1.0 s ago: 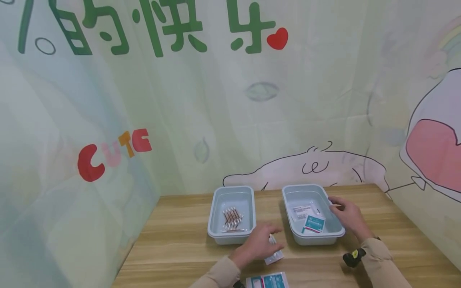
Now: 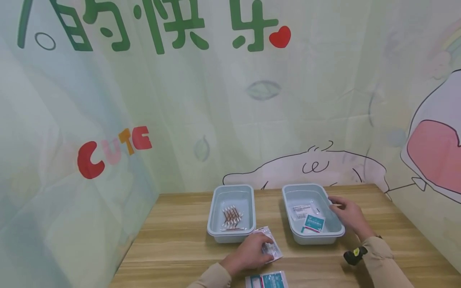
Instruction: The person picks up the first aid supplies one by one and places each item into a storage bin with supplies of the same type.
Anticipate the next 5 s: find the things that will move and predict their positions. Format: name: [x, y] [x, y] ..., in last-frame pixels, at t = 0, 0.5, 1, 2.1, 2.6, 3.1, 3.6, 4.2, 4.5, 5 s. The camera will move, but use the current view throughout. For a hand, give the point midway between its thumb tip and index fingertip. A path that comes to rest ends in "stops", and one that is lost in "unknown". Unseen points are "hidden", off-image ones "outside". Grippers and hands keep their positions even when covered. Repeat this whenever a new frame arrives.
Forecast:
white alcohol wipe packet: [268, 244] [268, 243] [268, 244] [269, 249] [269, 249] [270, 246] [272, 245] [276, 242] [276, 239] [277, 232]
left hand: [264, 249] [262, 252] [261, 253] [261, 258] [260, 256] [260, 254] [262, 252] [264, 248] [265, 244] [265, 238]

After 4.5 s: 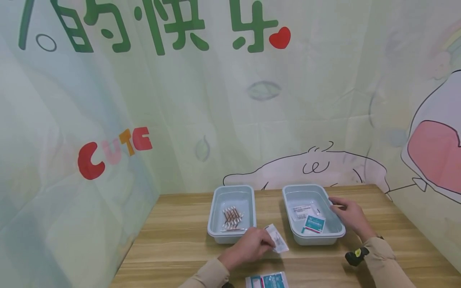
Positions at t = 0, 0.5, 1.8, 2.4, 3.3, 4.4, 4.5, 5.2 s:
white alcohol wipe packet: [277, 239] [277, 232] [280, 221] [284, 219] [294, 217] [300, 220] stops
left hand: [265, 245] [265, 239] [270, 228] [274, 225] [284, 224] [288, 225] stops

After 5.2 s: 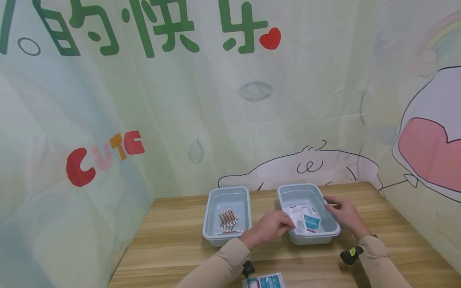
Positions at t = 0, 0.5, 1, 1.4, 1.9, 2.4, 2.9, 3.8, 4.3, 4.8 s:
white alcohol wipe packet: [297, 220] [300, 219] [304, 213] stops
left hand: [284, 227] [286, 223] [284, 223] [277, 244] [265, 261] [262, 267] [260, 272] [260, 273] [260, 276] [261, 280]

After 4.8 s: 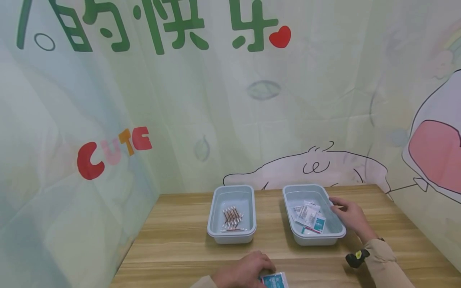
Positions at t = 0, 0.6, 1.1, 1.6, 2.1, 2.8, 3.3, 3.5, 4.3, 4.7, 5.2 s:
teal and white alcohol wipe packet: [271, 283] [272, 283] [273, 283] [272, 284] [273, 284] [277, 271] [283, 257] [285, 254] [294, 243] [297, 237] [299, 229]
left hand: [264, 278] [265, 283] [263, 281] [261, 281] [263, 279] [269, 267] [273, 254] [275, 250] [283, 240] [286, 234] [289, 227]

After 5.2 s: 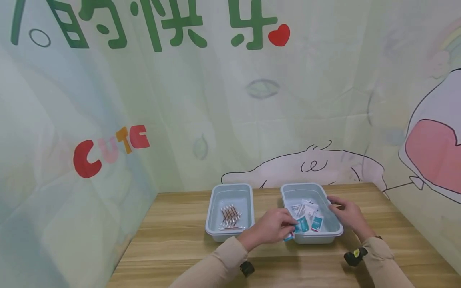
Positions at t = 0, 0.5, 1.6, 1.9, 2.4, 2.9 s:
teal and white alcohol wipe packet: [297, 227] [299, 224] [307, 221] [307, 221] [307, 222] hidden
left hand: [287, 225] [289, 222] [295, 219] stops

